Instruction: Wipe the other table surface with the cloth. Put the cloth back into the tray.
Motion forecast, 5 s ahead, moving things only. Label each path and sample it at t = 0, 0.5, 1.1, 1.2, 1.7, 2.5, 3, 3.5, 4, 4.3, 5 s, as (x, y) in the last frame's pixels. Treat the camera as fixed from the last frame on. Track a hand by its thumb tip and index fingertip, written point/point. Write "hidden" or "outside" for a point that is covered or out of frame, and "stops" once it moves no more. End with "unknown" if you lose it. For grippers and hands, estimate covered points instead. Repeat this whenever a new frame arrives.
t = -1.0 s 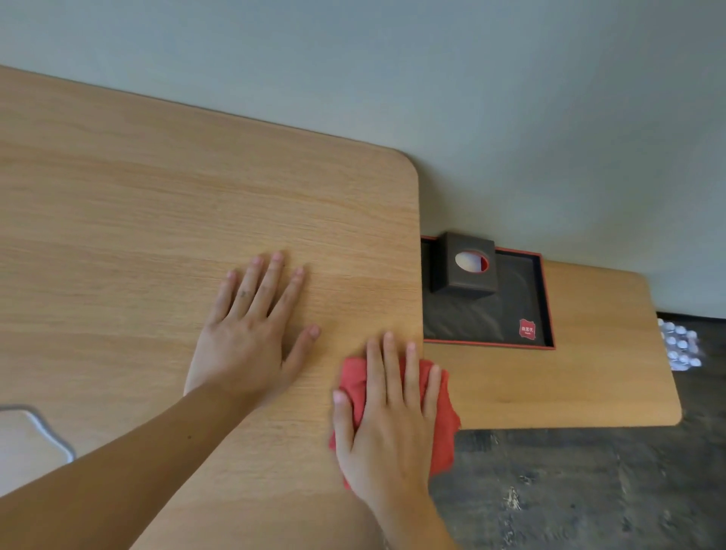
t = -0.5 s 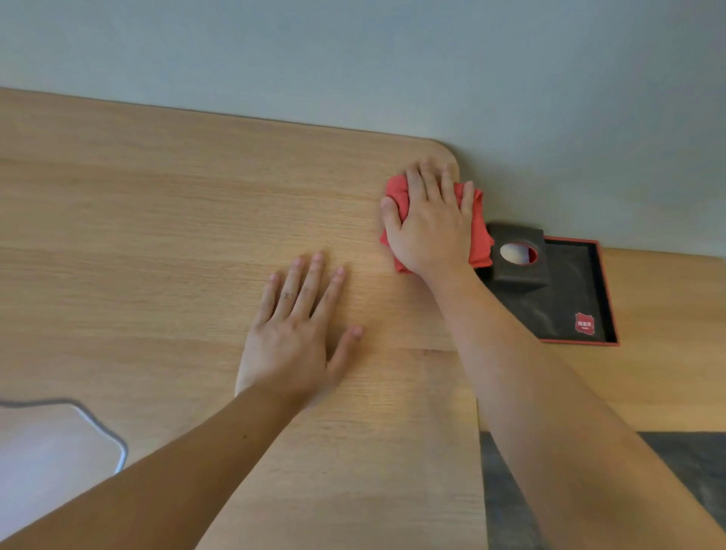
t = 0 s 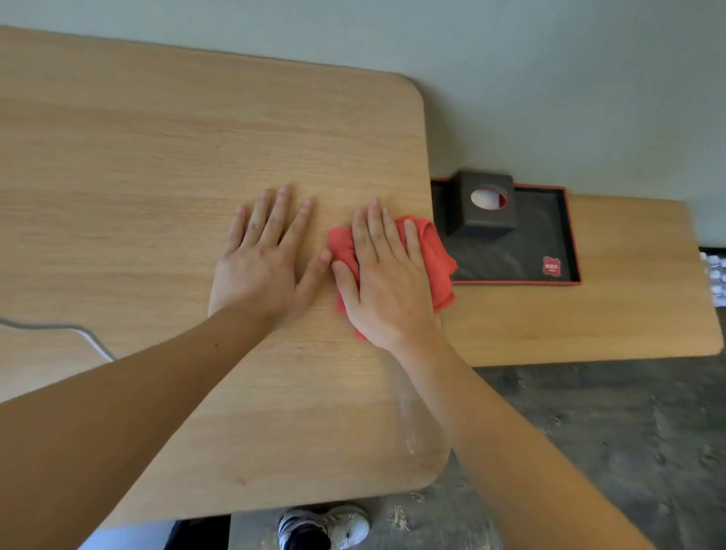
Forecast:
red cloth: (392, 272) (408, 422) (398, 253) (399, 222) (394, 172) (410, 408) (402, 262) (403, 190) (403, 361) (393, 454) outside
left hand: (324, 250)/(303, 199) (322, 248)/(303, 198) (323, 248)/(302, 199) (324, 248)/(303, 198) (324, 249)/(306, 199) (323, 247)/(305, 197) (324, 249)/(305, 198) (327, 252)/(305, 200) (327, 255)/(308, 201) (335, 282)/(338, 235) outside
right hand: (342, 260)/(363, 214) (346, 432)/(373, 367) (347, 248)/(367, 201) (349, 212)/(367, 167) (344, 153)/(362, 113) (357, 412)/(371, 349) (360, 248)/(369, 207) (369, 165)/(394, 130) (356, 344)/(378, 294) (349, 430)/(365, 383) outside

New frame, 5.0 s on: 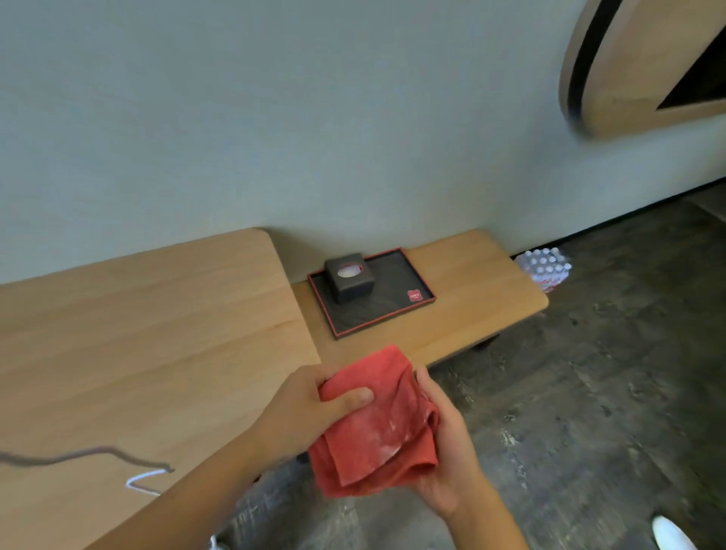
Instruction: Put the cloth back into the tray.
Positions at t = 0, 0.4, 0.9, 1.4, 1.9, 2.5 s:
red cloth: (374, 422) (488, 411) (513, 300) (466, 258) (423, 271) (392, 269)
left hand: (372, 392)/(369, 386) (501, 388)/(489, 390) (491, 288)/(502, 271) (459, 262)/(445, 243) (419, 276)/(408, 267) (398, 293)/(388, 269)
right hand: (403, 366)/(360, 378) (509, 420)/(484, 393) (529, 295)/(531, 267) (476, 260)/(468, 244) (432, 268)/(419, 263) (397, 273)/(394, 268)

